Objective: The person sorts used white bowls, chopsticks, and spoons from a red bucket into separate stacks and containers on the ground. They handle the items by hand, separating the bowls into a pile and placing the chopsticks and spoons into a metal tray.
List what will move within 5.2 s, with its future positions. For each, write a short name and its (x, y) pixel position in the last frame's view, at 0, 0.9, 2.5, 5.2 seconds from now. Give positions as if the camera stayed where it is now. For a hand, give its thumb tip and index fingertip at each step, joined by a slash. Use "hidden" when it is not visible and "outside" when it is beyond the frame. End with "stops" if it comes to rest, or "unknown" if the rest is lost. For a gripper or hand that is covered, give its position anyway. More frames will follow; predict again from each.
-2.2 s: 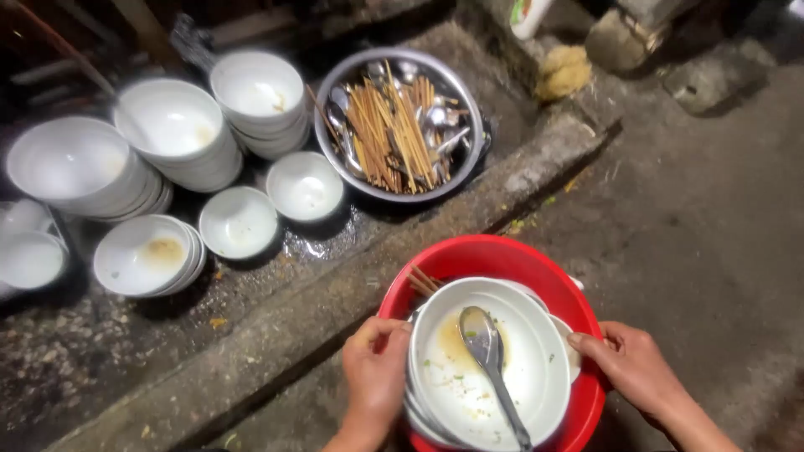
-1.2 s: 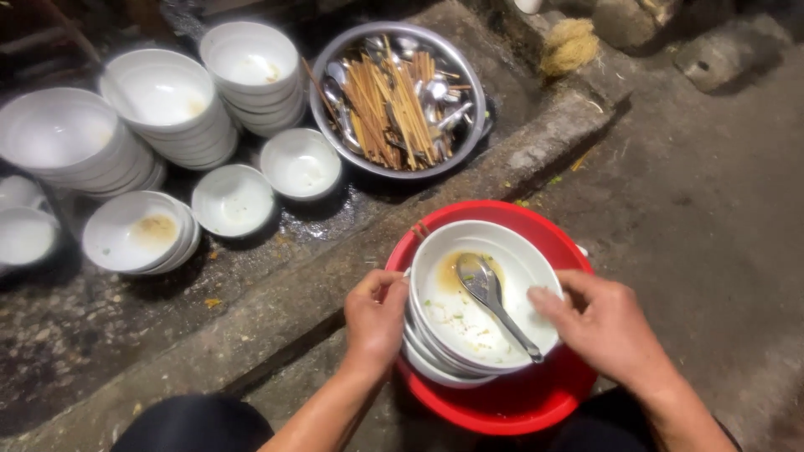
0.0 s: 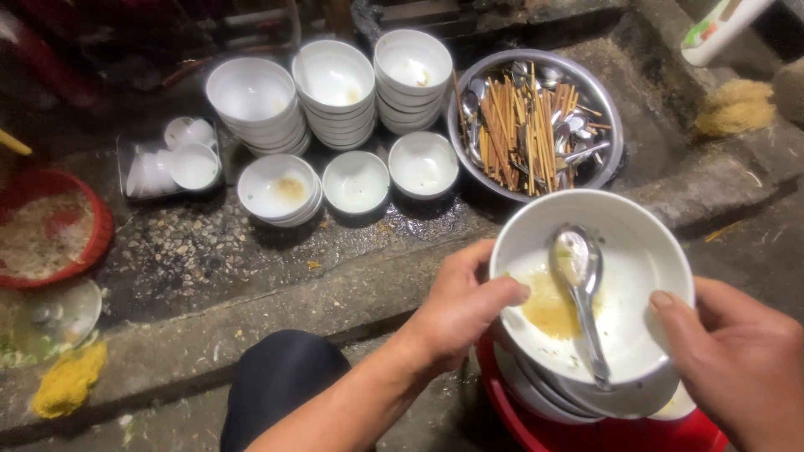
white bowl with sauce residue: (590, 286) (438, 231) (351, 174) (338, 172)
metal soup spoon: (580, 286) (458, 243) hidden hidden
white bowl with brown broth: (616, 393) (616, 393) (616, 393) (176, 205)
left hand: (522, 293)/(525, 249) (404, 255)/(406, 219) (345, 196)/(340, 212) (147, 222)/(176, 213)
right hand: (662, 300)/(658, 280) (493, 268)/(489, 265) unknown

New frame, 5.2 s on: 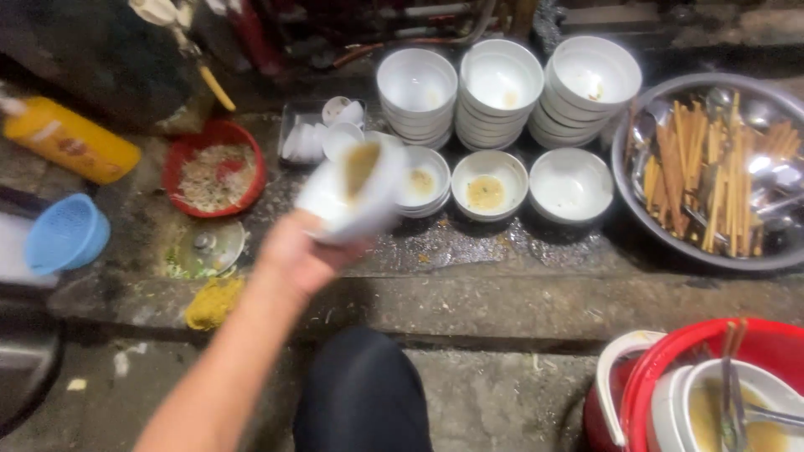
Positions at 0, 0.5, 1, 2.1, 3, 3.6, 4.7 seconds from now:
white bowl with brown broth: (353, 188) (372, 179) (481, 169) (512, 169) (530, 171) stops
bunch of metal spoons: (736, 408) (736, 408) (736, 408) (755, 427) (731, 419) (729, 410) outside
left hand: (332, 201)/(348, 194) (352, 192)/(352, 202) (459, 185)/(448, 185) (532, 180)/(507, 201) (612, 334)/(571, 318) (608, 336)/(569, 316) (567, 355)/(537, 323)

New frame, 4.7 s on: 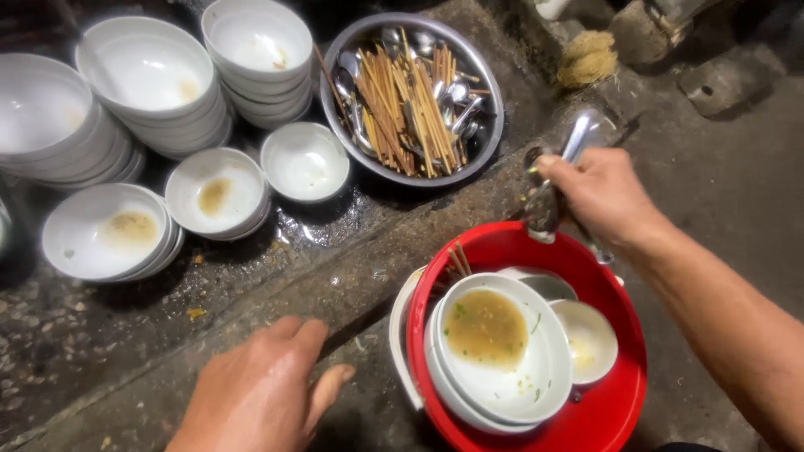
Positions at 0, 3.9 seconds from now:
white bowl with scallion broth: (504, 348) (185, 188)
left hand: (348, 376)/(307, 363) (146, 225)/(143, 212)
right hand: (545, 164)/(552, 195) (592, 375)/(595, 351)

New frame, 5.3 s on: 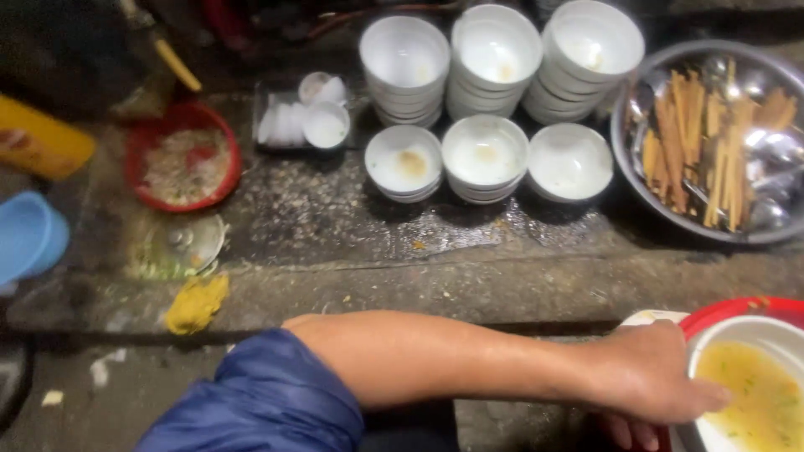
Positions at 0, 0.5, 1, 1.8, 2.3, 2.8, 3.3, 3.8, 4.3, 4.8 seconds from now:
white bowl with yellow broth: (751, 387) (422, 189) (318, 153) (402, 156) stops
white bowl with faint stains: (759, 423) (759, 423) (759, 423) (759, 423) (748, 431) outside (786, 351) (602, 187) (572, 156) (574, 154)
left hand: (726, 396)/(665, 408) (377, 220)/(387, 212) (304, 195)/(312, 185) (368, 182)/(378, 191) (487, 224)/(471, 246) (738, 384)/(654, 381) (658, 334)/(659, 337) (557, 207)/(554, 216) (552, 164)/(539, 175) (555, 173)/(560, 204)

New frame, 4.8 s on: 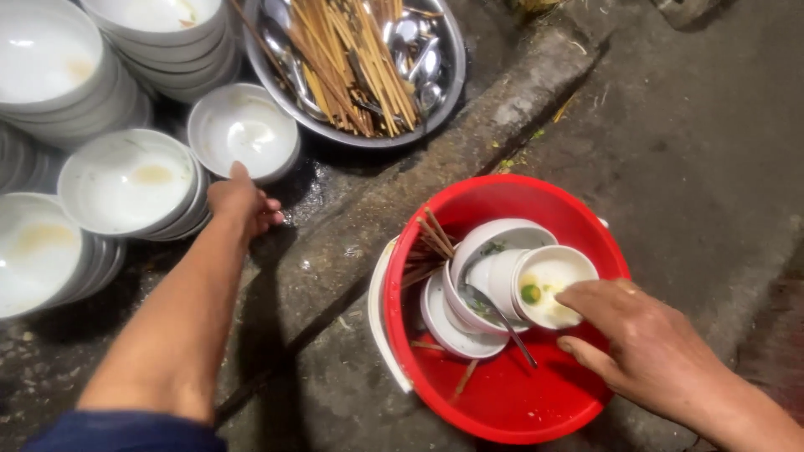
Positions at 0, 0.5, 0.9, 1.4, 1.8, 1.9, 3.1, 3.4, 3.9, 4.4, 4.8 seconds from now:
white bowl with green herbs: (500, 266) (499, 280) (505, 279) (506, 289) (501, 305) (500, 306) (545, 270) (540, 259) (435, 287) (27, 225) outside
left hand: (234, 166)/(261, 196) (351, 282)/(334, 288) (408, 338)/(386, 331) (402, 338)/(378, 338) (396, 345)/(373, 344) (401, 349)/(381, 345) (414, 355)/(396, 345) (446, 349)/(415, 352) (360, 312)/(376, 288) (35, 295)/(64, 281) outside/(28, 304)
right hand: (564, 343)/(561, 298) (521, 262)/(510, 232) (538, 267)/(541, 263) (512, 263)/(502, 239) (509, 254)/(503, 255) (510, 250)/(507, 251) (579, 237)/(542, 198) (606, 237)/(571, 175) (489, 260)/(473, 228) (557, 219)/(550, 195) (553, 270)/(544, 240)

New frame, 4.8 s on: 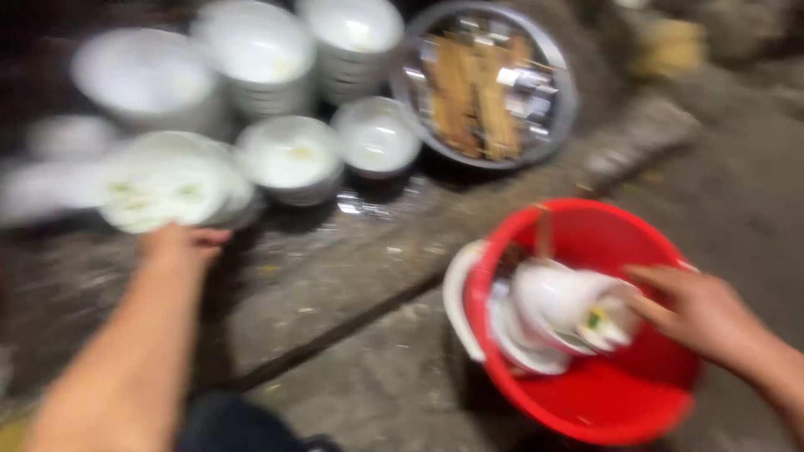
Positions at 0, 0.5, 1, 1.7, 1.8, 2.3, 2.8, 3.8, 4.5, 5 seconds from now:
white bowl with green herbs: (163, 182) (192, 179) stops
white bowl with food scrap: (546, 305) (546, 305) (541, 302) (554, 299) (554, 298) (552, 302) (572, 288) (425, 188) (363, 134) (369, 133)
left hand: (178, 220)/(195, 227) (182, 210)/(216, 231) (407, 216)/(401, 244) (455, 252)/(444, 275) (454, 252)/(443, 275) (455, 252)/(452, 271) (463, 257)/(457, 276) (395, 203)/(384, 203) (339, 155)/(325, 162) (364, 149)/(348, 177)
right hand: (632, 302)/(627, 274) (596, 304)/(579, 275) (539, 350)/(545, 340) (537, 331)/(552, 331) (541, 322)/(556, 319) (587, 268)/(580, 274) (618, 248)/(607, 255) (578, 343)/(592, 296) (613, 367)/(615, 343) (591, 346)/(582, 319)

